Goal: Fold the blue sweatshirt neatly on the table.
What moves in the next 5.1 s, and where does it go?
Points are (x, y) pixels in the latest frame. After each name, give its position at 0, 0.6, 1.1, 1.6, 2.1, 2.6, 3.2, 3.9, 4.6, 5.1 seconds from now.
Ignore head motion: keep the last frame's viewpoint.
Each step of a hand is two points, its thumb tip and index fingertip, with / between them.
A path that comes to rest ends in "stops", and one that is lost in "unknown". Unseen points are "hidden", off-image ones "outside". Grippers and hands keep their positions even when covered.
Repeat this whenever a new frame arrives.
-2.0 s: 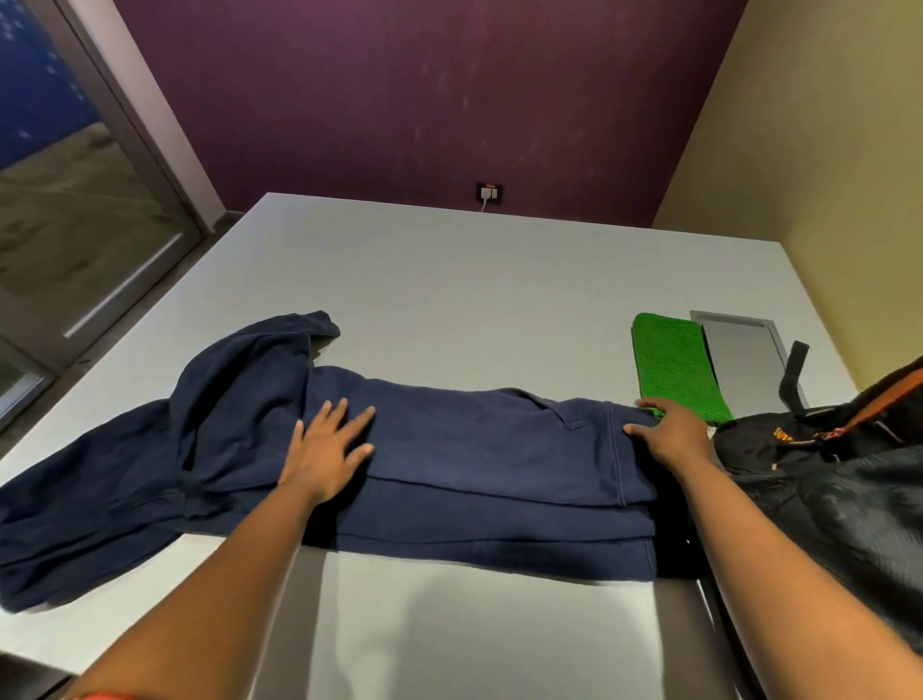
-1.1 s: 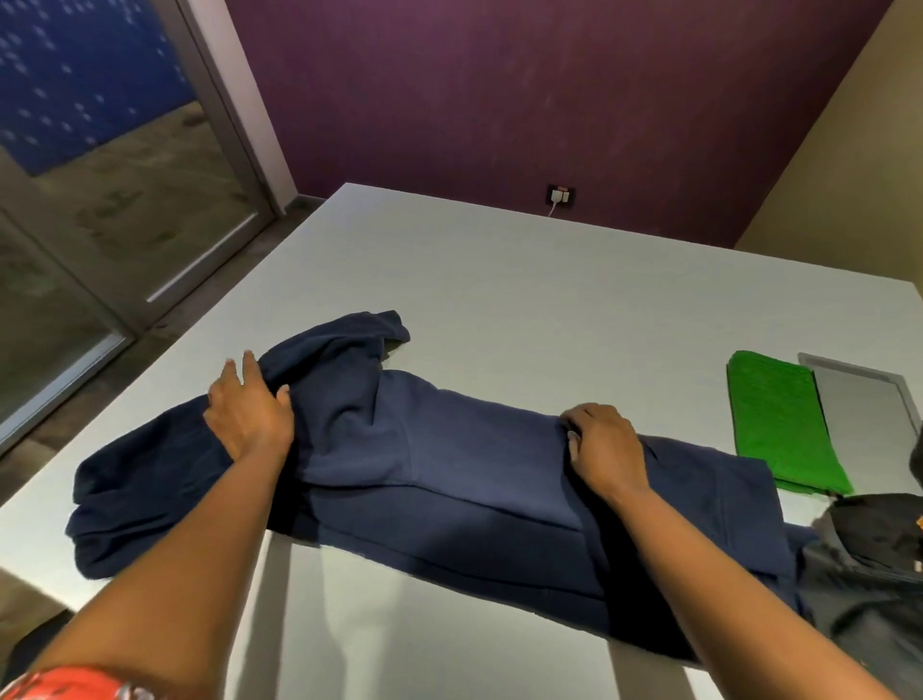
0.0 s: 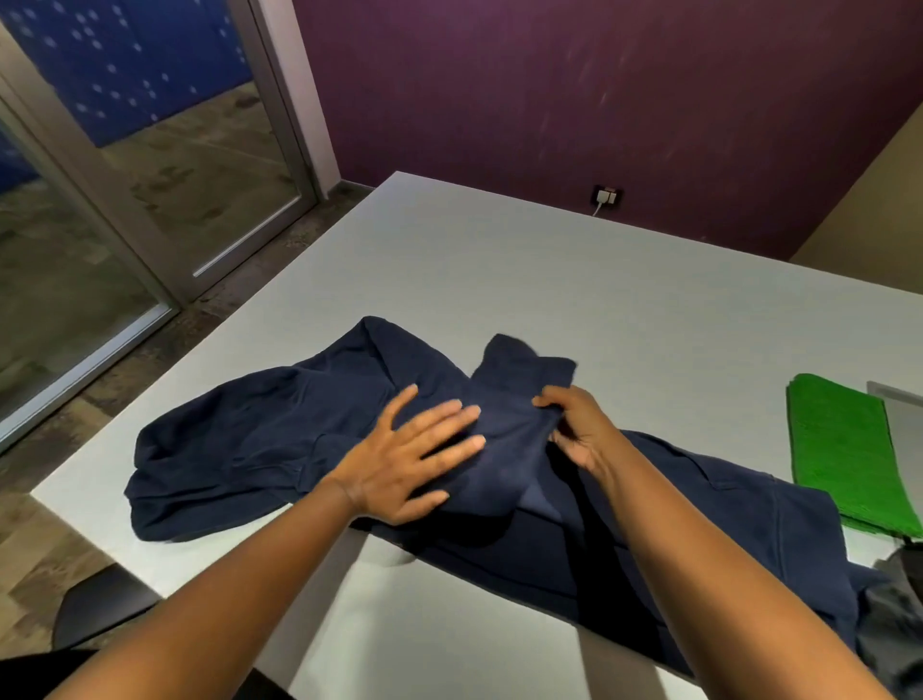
navy blue hooded sweatshirt: (483, 469) (494, 468) (489, 469) (477, 464) (477, 466) (487, 477) (504, 490) (507, 492) (500, 483) (480, 470)
left hand: (452, 462)/(475, 411) (462, 382)/(481, 342) (442, 393)/(454, 363) (402, 371)/(405, 357) (318, 342)/(332, 349) (514, 506)/(518, 432) (501, 537)/(513, 436) (557, 582)/(551, 476) (481, 466)/(477, 441) (229, 441)/(174, 511)
right hand: (530, 403)/(531, 386) (664, 430)/(641, 411) (653, 470)/(664, 464) (669, 465)/(701, 461) (683, 450)/(720, 475) (721, 525)/(726, 515) (803, 493)/(828, 494) (727, 537)/(768, 516) (738, 446)/(773, 396) (486, 504)/(491, 428)

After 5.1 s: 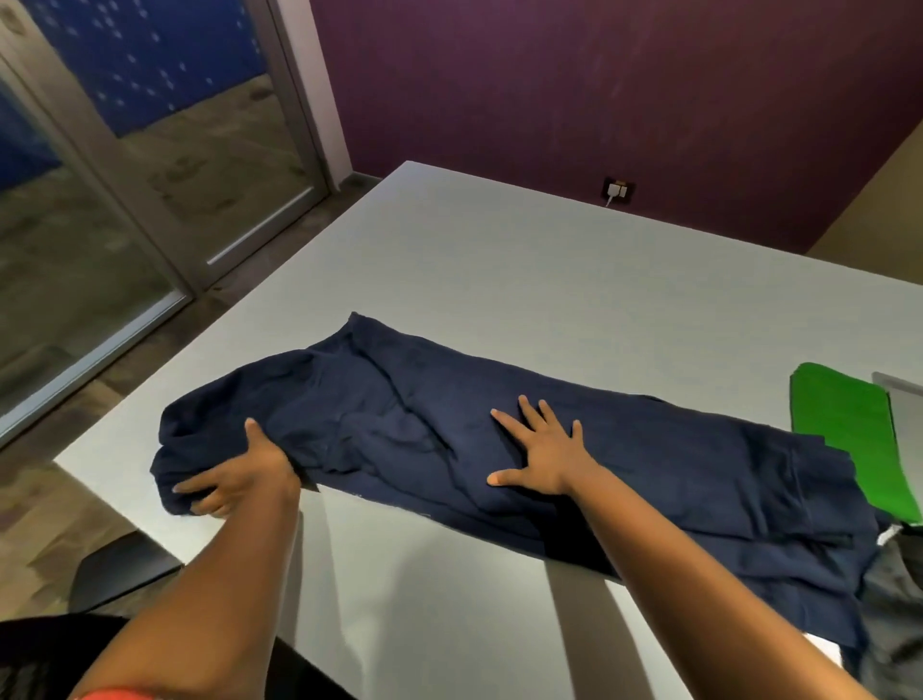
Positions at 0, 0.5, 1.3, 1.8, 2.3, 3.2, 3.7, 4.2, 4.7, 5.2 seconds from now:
navy blue hooded sweatshirt: (483, 447) (484, 431) (496, 440) (485, 439) (492, 442) (473, 430) (438, 420) (441, 425) (446, 430) (584, 460)
left hand: (242, 413)/(189, 479) (207, 322)/(194, 301) (363, 409)/(325, 374) (594, 490)/(603, 425) (552, 517)/(571, 453) (570, 398)/(577, 405) (541, 406)/(524, 383) (560, 424)/(556, 370) (592, 471)/(566, 406) (758, 450)/(721, 434)
right hand: (488, 479)/(495, 407) (503, 488)/(494, 414) (513, 494)/(503, 424) (777, 463)/(854, 474) (747, 481)/(784, 507) (646, 376)/(700, 343) (633, 409)/(620, 384) (628, 439)/(655, 461) (609, 450)/(632, 456) (791, 414)/(826, 409)

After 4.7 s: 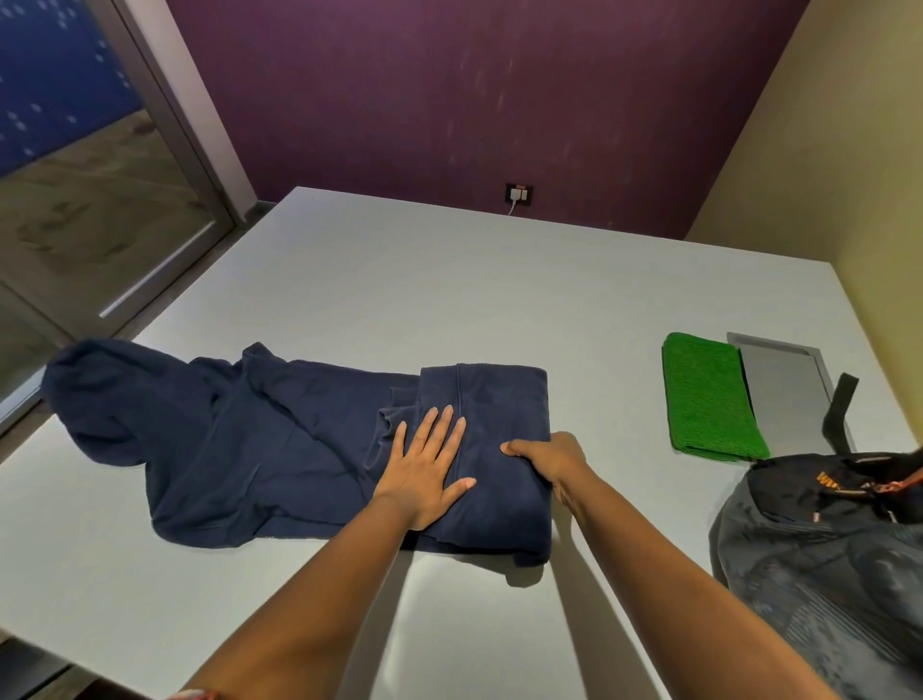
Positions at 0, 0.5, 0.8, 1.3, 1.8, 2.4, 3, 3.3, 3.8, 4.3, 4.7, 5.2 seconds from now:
navy blue hooded sweatshirt: (339, 455) (460, 459) (437, 467) (421, 467) (419, 468) (429, 466) (483, 449) (497, 450) (486, 450) (486, 449) (484, 447) (518, 464)
left hand: (483, 468)/(458, 409) (613, 421)/(593, 411) (458, 353)/(512, 391) (427, 399)/(422, 414) (426, 421)/(397, 377) (448, 449)/(428, 395) (506, 493)/(490, 422) (505, 485)/(493, 420) (319, 393)/(277, 383) (293, 381)/(311, 383) (300, 332)/(308, 327) (567, 425)/(559, 413)
right hand: (501, 444)/(527, 446) (634, 384)/(665, 374) (499, 384)/(532, 373) (419, 412)/(432, 396) (441, 457)/(459, 389) (470, 440)/(532, 390) (545, 439)/(607, 427) (503, 441)/(546, 371) (477, 484)/(498, 398) (479, 483)/(498, 399) (481, 485)/(498, 398) (600, 389)/(590, 375)

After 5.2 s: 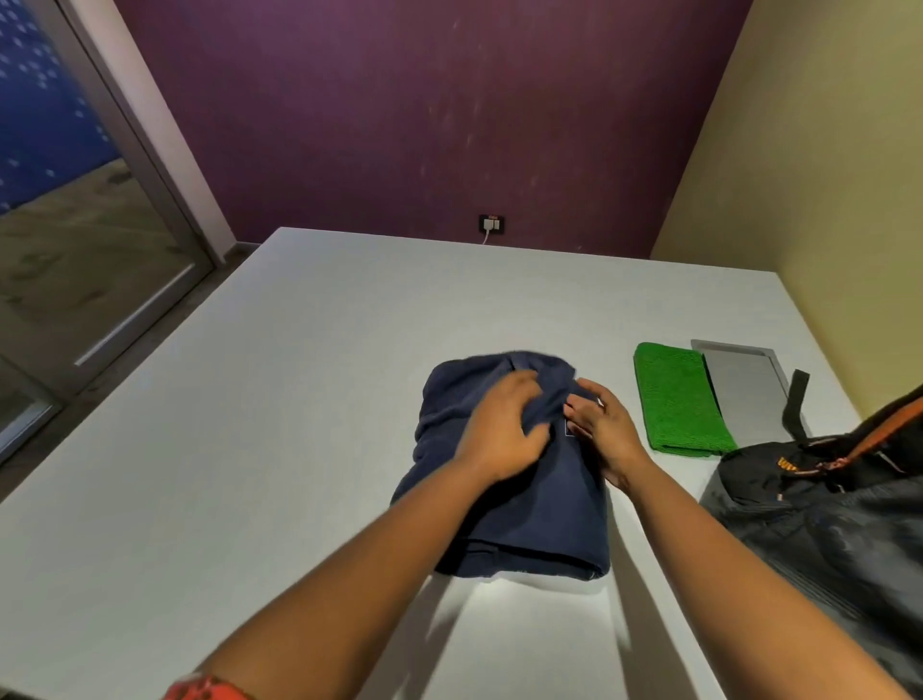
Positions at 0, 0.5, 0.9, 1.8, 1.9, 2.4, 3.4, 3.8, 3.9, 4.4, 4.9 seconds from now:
navy blue hooded sweatshirt: (508, 469) (509, 471) (510, 472) (509, 466) (513, 467) (503, 468) (518, 456) (517, 457) (514, 458) (505, 445) (507, 442)
left hand: (549, 428)/(542, 418) (535, 454)/(510, 418) (541, 510)/(528, 430) (558, 458)/(552, 423) (514, 422)/(523, 402) (482, 401)/(474, 361) (507, 433)/(500, 397) (408, 426)/(392, 439) (414, 434)/(393, 462) (462, 411)/(449, 448) (479, 422)/(472, 391)
right hand: (577, 396)/(568, 383) (551, 389)/(546, 365) (573, 420)/(600, 390) (562, 406)/(588, 411) (565, 398)/(601, 403) (531, 452)/(577, 411) (535, 438)/(538, 405) (598, 415)/(615, 409) (598, 421)/(610, 443) (554, 424)/(568, 429) (544, 438)/(560, 452)

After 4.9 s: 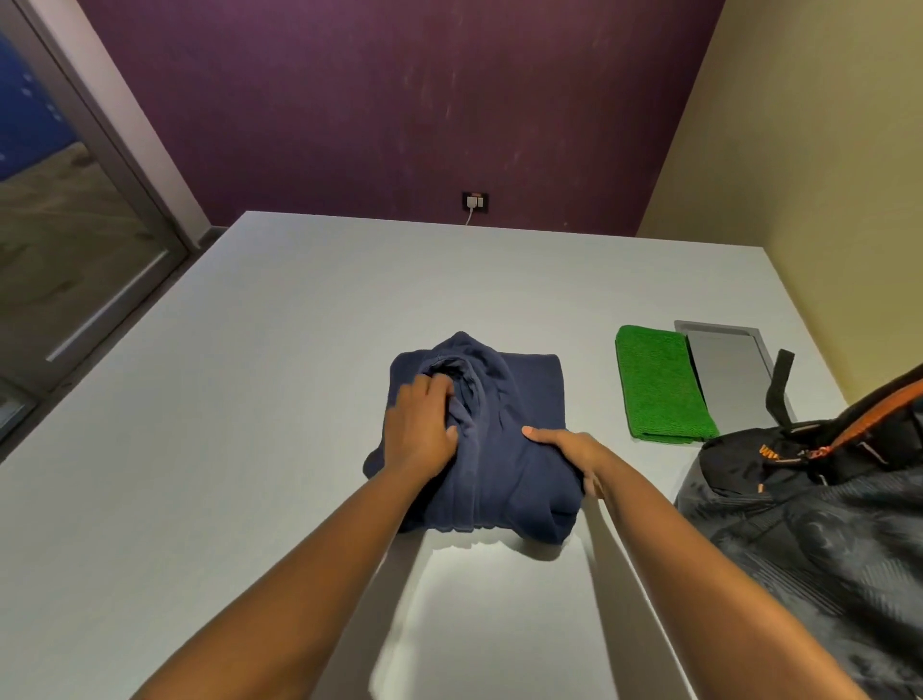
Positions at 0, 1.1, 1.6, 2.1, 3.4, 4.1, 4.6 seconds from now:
navy blue hooded sweatshirt: (480, 437) (484, 407) (469, 440) (463, 442) (463, 444) (453, 445) (453, 445)
left hand: (450, 418)/(443, 386) (386, 367)/(445, 387) (402, 412)/(379, 411) (495, 480)/(459, 390) (481, 443)/(467, 377) (473, 441)/(451, 382) (508, 417)/(492, 360)
right hand: (520, 431)/(538, 443) (387, 406)/(415, 398) (508, 435)/(505, 412) (546, 406)/(552, 399) (500, 429)/(522, 391) (473, 423)/(496, 383) (598, 401)/(629, 378)

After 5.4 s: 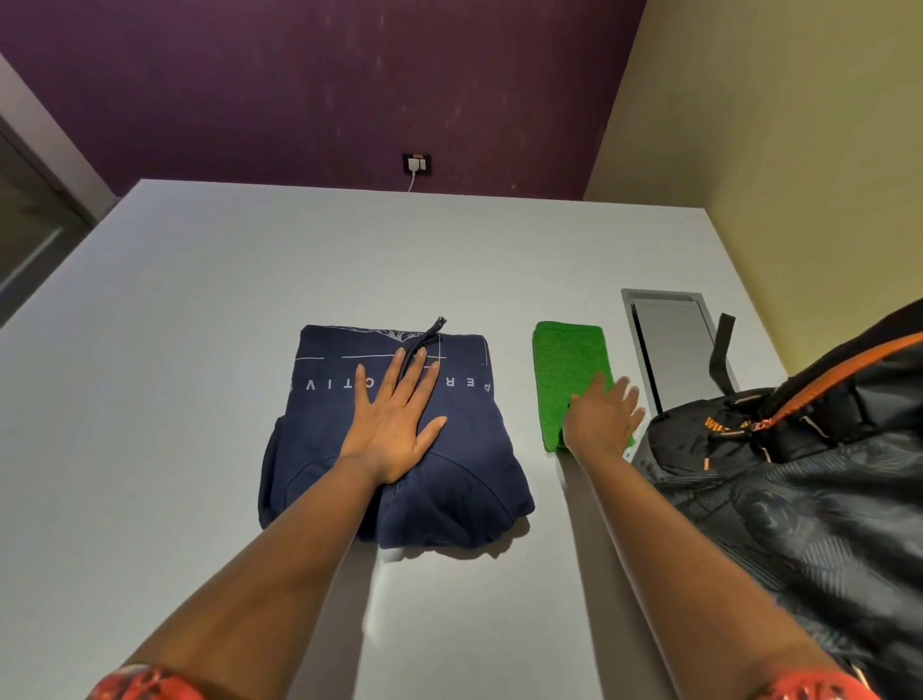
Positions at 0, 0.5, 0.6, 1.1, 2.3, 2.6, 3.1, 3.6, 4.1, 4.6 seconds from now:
navy blue hooded sweatshirt: (397, 437) (397, 437) (397, 437) (397, 437) (397, 437) (382, 448) (326, 455) (244, 470) (243, 470) (205, 442)
folded green cloth: (574, 384) (562, 400) (563, 395) (514, 308) (405, 413) (402, 413) (318, 418) (195, 435) (191, 439) (162, 397)
left hand: (447, 413)/(434, 356) (444, 416)/(433, 358) (444, 418)/(433, 359) (417, 404)/(416, 366) (416, 451)/(394, 380) (418, 458)/(394, 381) (335, 464)/(318, 387) (231, 480)/(233, 410) (252, 526)/(226, 433) (202, 489)/(177, 402)
right hand: (580, 395)/(602, 375) (551, 422)/(593, 420) (548, 415)/(580, 415) (503, 318)/(514, 301) (416, 428)/(441, 372) (432, 410)/(482, 379) (352, 419)/(412, 383) (246, 459)/(248, 393) (264, 540)/(243, 431) (232, 515)/(195, 408)

